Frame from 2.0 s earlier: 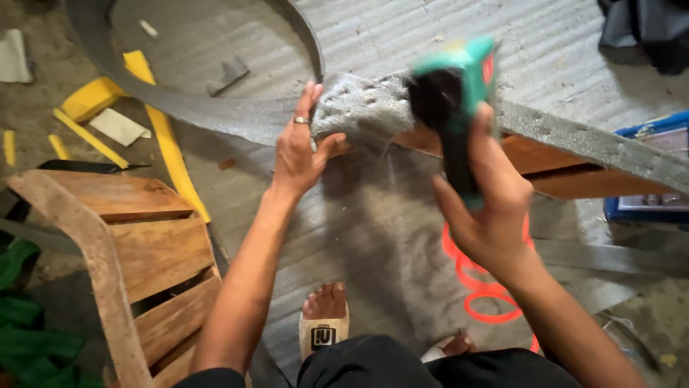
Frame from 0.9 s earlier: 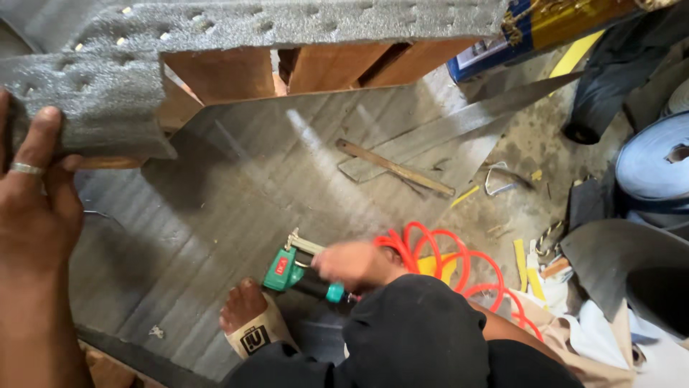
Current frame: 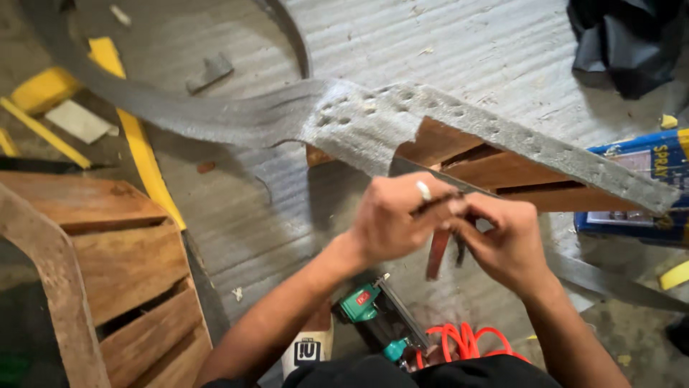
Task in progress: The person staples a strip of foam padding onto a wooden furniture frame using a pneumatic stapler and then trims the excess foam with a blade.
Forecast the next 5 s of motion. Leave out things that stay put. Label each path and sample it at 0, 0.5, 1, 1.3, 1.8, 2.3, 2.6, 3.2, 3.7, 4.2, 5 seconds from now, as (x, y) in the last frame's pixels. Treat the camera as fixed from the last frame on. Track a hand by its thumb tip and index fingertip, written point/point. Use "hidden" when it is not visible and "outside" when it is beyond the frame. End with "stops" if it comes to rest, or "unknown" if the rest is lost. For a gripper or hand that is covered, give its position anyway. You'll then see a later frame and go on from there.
long flat metal blade: (441, 183) (442, 117) (460, 54) (460, 56) (376, 81) (364, 62) (405, 61) (396, 86) (360, 103) (316, 139) (385, 125)
long grey foam strip: (162, 108) (152, 100) (154, 108) (156, 108) (148, 114) (147, 114) (144, 115) (115, 113) (83, 115) (92, 119) (102, 134)
left hand: (464, 206)/(465, 185) (308, 38)/(311, 50) (349, 81)/(334, 82) (349, 78)/(333, 78) (342, 69)/(323, 71) (335, 61)/(316, 68) (330, 61)/(311, 63) (275, 80)/(272, 104) (279, 132)/(273, 152) (305, 177)/(297, 190) (319, 201)/(303, 214)
right hand: (452, 220)/(454, 208) (489, 196)/(490, 121) (452, 31)/(445, 54) (466, 28)/(458, 51) (366, 62)/(368, 78) (353, 59)/(348, 73) (396, 60)/(385, 71) (377, 82)/(368, 83) (334, 111)/(325, 105) (329, 140)/(314, 142) (409, 107)/(387, 108)

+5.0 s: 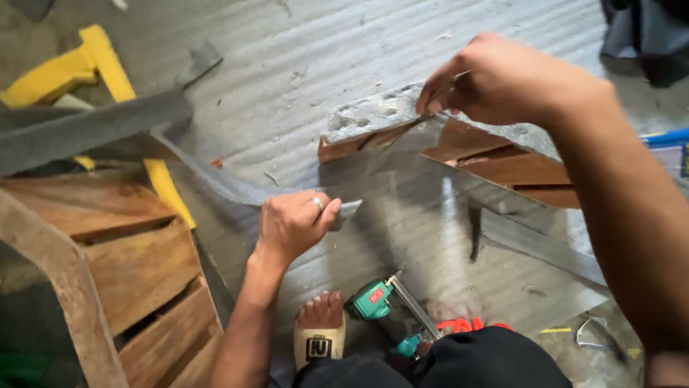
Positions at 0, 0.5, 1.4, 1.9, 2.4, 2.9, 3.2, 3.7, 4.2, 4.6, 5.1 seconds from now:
long flat metal blade: (415, 122) (474, 202) (544, 298) (525, 272) (500, 196) (506, 239) (503, 226) (524, 237) (540, 291) (655, 383) (632, 317)
curved slatted wooden frame with foam edge: (484, 149) (484, 149) (468, 106) outside (403, 7) stops
curved slatted bare wooden frame: (118, 286) (118, 286) (118, 286) (118, 286) (118, 286) (189, 264) (199, 265) outside (627, 179) (561, 153) (568, 141)
long grey foam strip: (108, 131) (150, 103) (304, 119) stops
left hand: (338, 200)/(321, 213) (333, 221)/(319, 210) (488, 122)/(518, 78) outside (176, 208)/(115, 173) (128, 235)/(60, 246) (151, 309)/(100, 296) (563, 185)/(551, 109) (617, 110)/(599, 85) (571, 88)/(557, 47) (571, 157)/(581, 157)
right hand: (444, 104)/(420, 103) (586, 159)/(574, 146) (556, 297)/(549, 294) (511, 262)/(508, 259) (497, 200)/(497, 169) (508, 248)/(509, 220) (517, 241)/(514, 216) (537, 258)/(538, 231) (540, 285)/(543, 267) (622, 291)/(608, 278) (638, 258)/(623, 247)

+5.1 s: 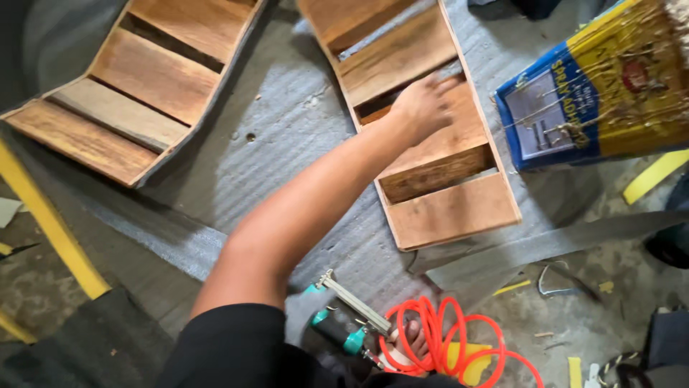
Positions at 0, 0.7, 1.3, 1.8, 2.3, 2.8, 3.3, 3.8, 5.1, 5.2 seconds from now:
long flat metal blade: (548, 283) (525, 207) (480, 130) (460, 92) (465, 199) (452, 187) (416, 158) (412, 220) (435, 231) (435, 231)
curved slatted bare wooden frame: (415, 113) (420, 109) (425, 110) (422, 120) (382, 121) (306, 169) (258, 194) (211, 197) stops
long grey foam strip: (118, 210) (144, 210) outside outside outside outside outside outside (251, 148) (254, 151)
left hand: (423, 128)/(439, 122) (280, 256)/(282, 222) (220, 316)/(193, 294) (288, 292)/(281, 261) (247, 107)/(214, 72) (222, 195)/(202, 184) (167, 252)/(145, 246) (104, 297)/(109, 259) (399, 112)/(383, 88) (398, 124)/(382, 98)
right hand: (510, 219)/(495, 212) (517, 199)/(522, 196) (482, 160)/(492, 147) (510, 123)/(501, 91) (506, 192)/(503, 150) (496, 156)/(486, 141) (458, 144)/(434, 110) (451, 220)/(448, 209) (498, 155)/(495, 146) (511, 155)/(512, 145)

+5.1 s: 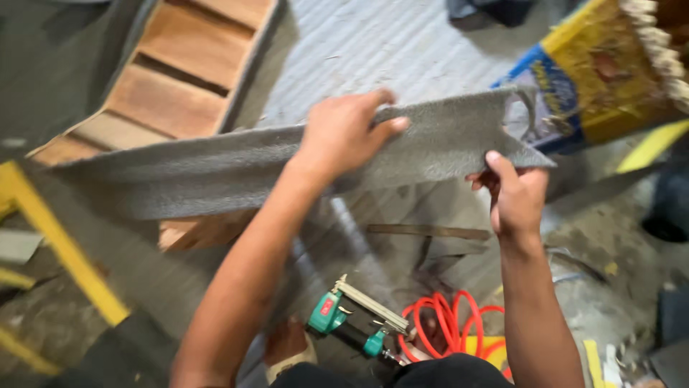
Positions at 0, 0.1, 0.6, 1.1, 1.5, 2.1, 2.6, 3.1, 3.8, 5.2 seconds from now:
green pneumatic stapler: (351, 321) (351, 321) (351, 321) (351, 321) (352, 322) (370, 313) (379, 314) (584, 241) (567, 154) (466, 169)
orange coiled air hose: (447, 325) (447, 325) (447, 325) (447, 325) (447, 325) (447, 325) (504, 332) (508, 330) (516, 285) (444, 295)
long grey foam strip: (274, 167) (277, 170) (299, 162) (318, 159) (314, 157) (280, 160) (309, 164) (329, 165) (327, 162) (262, 185)
left hand: (405, 124)/(387, 105) (403, 135)/(386, 114) (399, 140)/(387, 118) (498, 174)/(512, 131) (496, 167)/(516, 123) (496, 165)/(518, 111) (487, 169)/(522, 126) (485, 180)/(516, 133) (493, 167)/(489, 119) (322, 153)/(312, 144)
right hand: (490, 154)/(487, 147) (501, 154)/(501, 145) (550, 134)/(553, 134) (523, 159)/(525, 156) (374, 359)/(360, 320) (363, 351)/(348, 310) (390, 338)/(387, 294) (579, 246)/(570, 270) (569, 157)/(551, 170) (473, 164)/(464, 176)

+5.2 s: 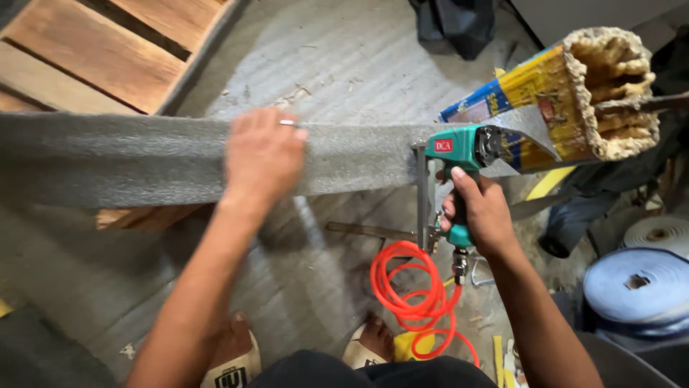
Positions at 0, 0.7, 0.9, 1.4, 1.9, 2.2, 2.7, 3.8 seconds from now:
green pneumatic stapler: (456, 172) (362, 161) (333, 153) (279, 149) (259, 147) (249, 154) (199, 191) (221, 195)
orange coiled air hose: (415, 291) (356, 293) (342, 290) (310, 294) (304, 289) (304, 290) (263, 318) (284, 315)
long grey foam strip: (221, 160) (220, 169) (226, 173) (186, 176) (164, 184) (166, 190) (114, 208) (131, 201)
left hand: (305, 135)/(294, 122) (214, 130)/(207, 130) (215, 132)/(211, 133) (157, 131)/(153, 129) (130, 170)/(115, 140) (170, 204)/(135, 156) (155, 228)/(83, 179) (177, 222)/(118, 174)
right hand: (455, 170)/(439, 181) (357, 160)/(352, 173) (332, 153)/(323, 163) (271, 151)/(273, 169) (252, 150)/(268, 167) (245, 160)/(253, 174) (193, 195)/(202, 205) (215, 201)/(243, 218)

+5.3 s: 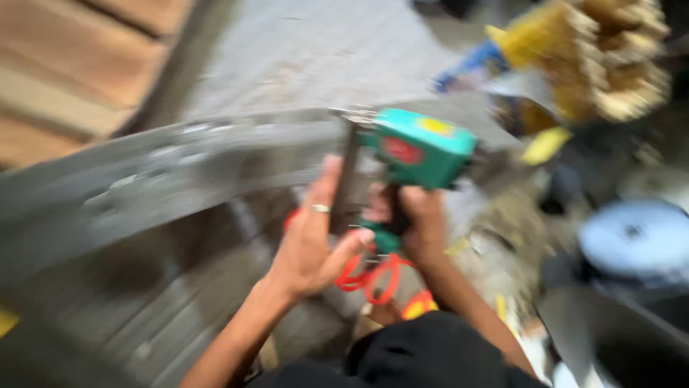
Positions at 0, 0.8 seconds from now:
green pneumatic stapler: (401, 172) (618, 294)
orange coiled air hose: (366, 275) (581, 282)
left hand: (363, 234)/(346, 165) (499, 271)/(500, 253)
right hand: (407, 188)/(395, 172) (686, 342)/(637, 321)

